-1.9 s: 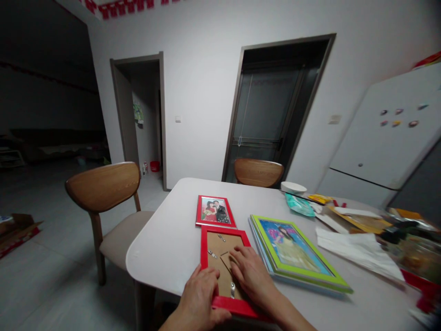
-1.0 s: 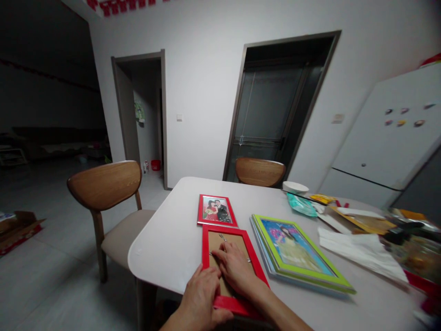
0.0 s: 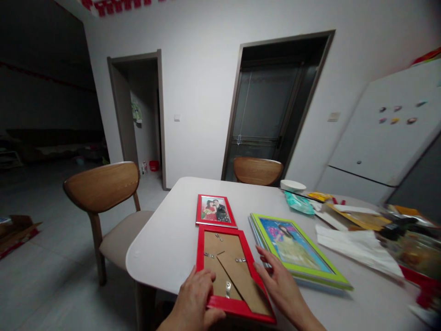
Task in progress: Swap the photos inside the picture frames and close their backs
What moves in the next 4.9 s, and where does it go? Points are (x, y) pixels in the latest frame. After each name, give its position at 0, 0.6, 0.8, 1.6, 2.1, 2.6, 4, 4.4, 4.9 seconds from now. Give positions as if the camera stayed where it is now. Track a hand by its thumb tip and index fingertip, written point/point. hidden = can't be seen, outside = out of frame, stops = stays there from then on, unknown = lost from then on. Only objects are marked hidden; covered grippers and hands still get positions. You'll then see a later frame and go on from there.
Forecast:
red frame with purple wedding photo: (228, 268) (237, 255) (213, 247) (220, 260) (231, 268) (291, 235) (295, 236) stops
red picture frame: (215, 210) (215, 210) (215, 210) (215, 210) (215, 210) (215, 210) (213, 260) (212, 241) (216, 259)
brown backing board with stand: hidden hidden hidden hidden hidden hidden hidden (225, 244) (220, 259)
photo of couple in red dress and dark suit: (215, 210) (215, 210) (215, 210) (215, 210) (215, 210) (215, 210) (215, 259) hidden hidden
left hand: (221, 318)/(218, 278) (231, 298)/(225, 277) (215, 268)/(207, 240) (204, 280)/(193, 250) (216, 322)/(208, 270) (290, 269)/(273, 235) unknown
right hand: (256, 262)/(255, 247) (246, 263)/(248, 241) (230, 285)/(224, 248) (216, 283)/(217, 260) (267, 268)/(266, 256) (330, 243)/(321, 230) (267, 274)/(259, 260) (236, 277)/(232, 251) (237, 304)/(231, 272)

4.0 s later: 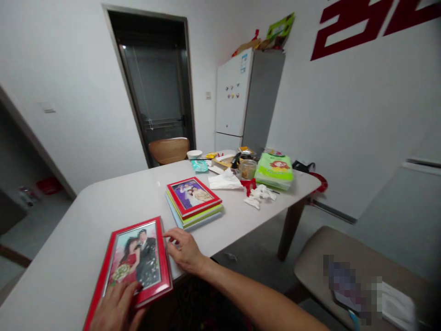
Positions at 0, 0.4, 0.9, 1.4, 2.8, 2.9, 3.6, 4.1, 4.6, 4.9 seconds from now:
red picture frame: (134, 265) (122, 249) (133, 263) (143, 260) (144, 263) (144, 263) (142, 265) stops
brown backing board with stand: hidden (114, 252) (122, 267) (131, 266) (138, 267) stops
right hand: (169, 246)/(161, 239) (132, 276)/(129, 251) (146, 296)/(141, 268) (152, 280)/(147, 268) (131, 245)/(133, 241) (134, 243)/(135, 239) (160, 250)/(153, 255) (157, 246)/(155, 254) (158, 244)/(156, 248) (151, 274)/(149, 258)

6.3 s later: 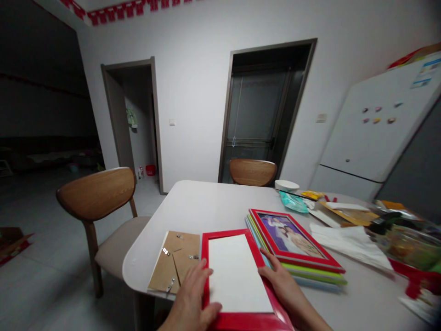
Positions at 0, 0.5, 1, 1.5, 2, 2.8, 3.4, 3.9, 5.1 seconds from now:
red picture frame: (236, 275) (233, 268) (231, 271) (227, 274) stops
photo of couple in red dress and dark suit: (236, 272) (219, 247) (203, 264) (205, 265) (204, 264) (204, 263) (183, 226) (218, 243) (235, 270)
left hand: (212, 304)/(212, 270) (221, 277)/(227, 251) (180, 285)/(179, 268) (198, 296)/(204, 275) (197, 293)/(205, 272) (195, 286)/(205, 272) (169, 235)/(172, 227) (204, 253)/(204, 243) (220, 310)/(224, 282)
right hand: (261, 267)/(260, 247) (250, 259)/(251, 237) (260, 274)/(256, 261) (243, 276)/(238, 267) (244, 277)/(237, 268) (244, 276)/(237, 269) (234, 274)/(227, 266) (241, 252)/(237, 251) (248, 262)/(240, 253)

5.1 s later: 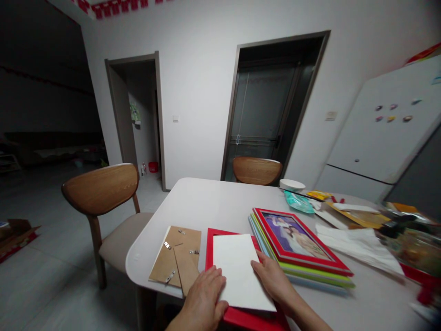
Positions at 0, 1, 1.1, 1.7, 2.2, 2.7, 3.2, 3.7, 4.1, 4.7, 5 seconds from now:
red picture frame: (238, 274) (238, 274) (238, 274) (238, 274) (238, 274) (238, 274) (230, 268) (226, 264) stops
brown backing board with stand: (178, 257) (175, 262) (174, 261) (164, 261) (177, 248) (224, 270) (231, 272) (226, 263) stops
left hand: (223, 308)/(226, 280) (182, 314)/(186, 273) (177, 314)/(186, 275) (151, 292)/(159, 267) (164, 270)/(168, 255) (232, 304)/(229, 297) (225, 309)/(220, 280) (230, 320)/(223, 285) (223, 313)/(220, 285) (223, 310)/(221, 276) (221, 312)/(220, 276)
right hand: (252, 261)/(243, 252) (222, 280)/(218, 272) (209, 287)/(206, 272) (179, 311)/(174, 285) (185, 278)/(187, 272) (261, 296)/(273, 308) (252, 302)/(247, 278) (238, 279)/(232, 269) (241, 263)/(239, 262) (242, 258)/(240, 265) (239, 264)/(233, 259)

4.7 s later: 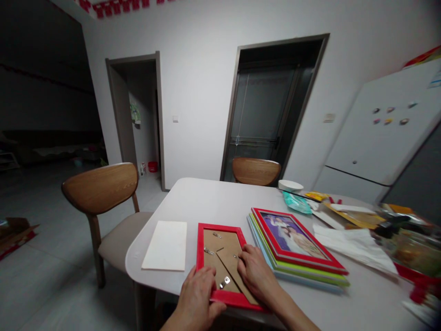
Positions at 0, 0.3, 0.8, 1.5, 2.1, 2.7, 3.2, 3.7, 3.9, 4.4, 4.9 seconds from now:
red picture frame: (224, 261) (225, 262) (227, 266) (226, 266) (226, 266) (227, 267) (226, 262) (228, 263) (228, 263) (232, 246) (217, 246)
brown backing board with stand: (225, 261) (225, 262) (226, 266) (225, 267) (226, 265) (227, 265) (226, 259) (228, 260) (228, 262) (231, 244) hidden
left hand: (221, 307)/(219, 274) (219, 309)/(218, 274) (220, 317)/(219, 280) (221, 320)/(218, 280) (222, 319)/(218, 279) (223, 318)/(222, 281) (220, 309)/(220, 279) (220, 309)/(220, 282) (225, 313)/(224, 290) (224, 290)/(221, 280) (211, 260)/(210, 249)
right hand: (240, 257)/(238, 264) (237, 263)/(231, 258) (219, 237)/(220, 243) (221, 233)/(222, 233) (210, 251)/(209, 260) (210, 253)/(207, 258) (224, 285)/(220, 291) (234, 290)/(226, 286) (247, 275)/(244, 260) (239, 268)/(228, 254) (225, 288)/(218, 268)

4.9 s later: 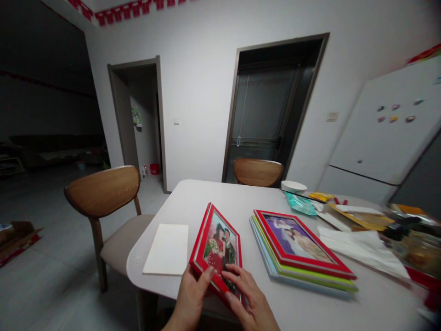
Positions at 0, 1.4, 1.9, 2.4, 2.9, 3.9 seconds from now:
red picture frame: (219, 250) (219, 260) stops
photo of couple in red dress and dark suit: (221, 248) (219, 259) stops
left hand: (213, 264)/(212, 253) (208, 299)/(207, 278) (209, 302)/(209, 281) (209, 304)/(209, 282) (211, 305)/(211, 278) (210, 303)/(210, 282)
right hand: (227, 293)/(220, 273) (232, 280)/(229, 258) (230, 262)/(228, 256) (230, 266)/(227, 256) (231, 269)/(227, 256) (230, 274)/(226, 256)

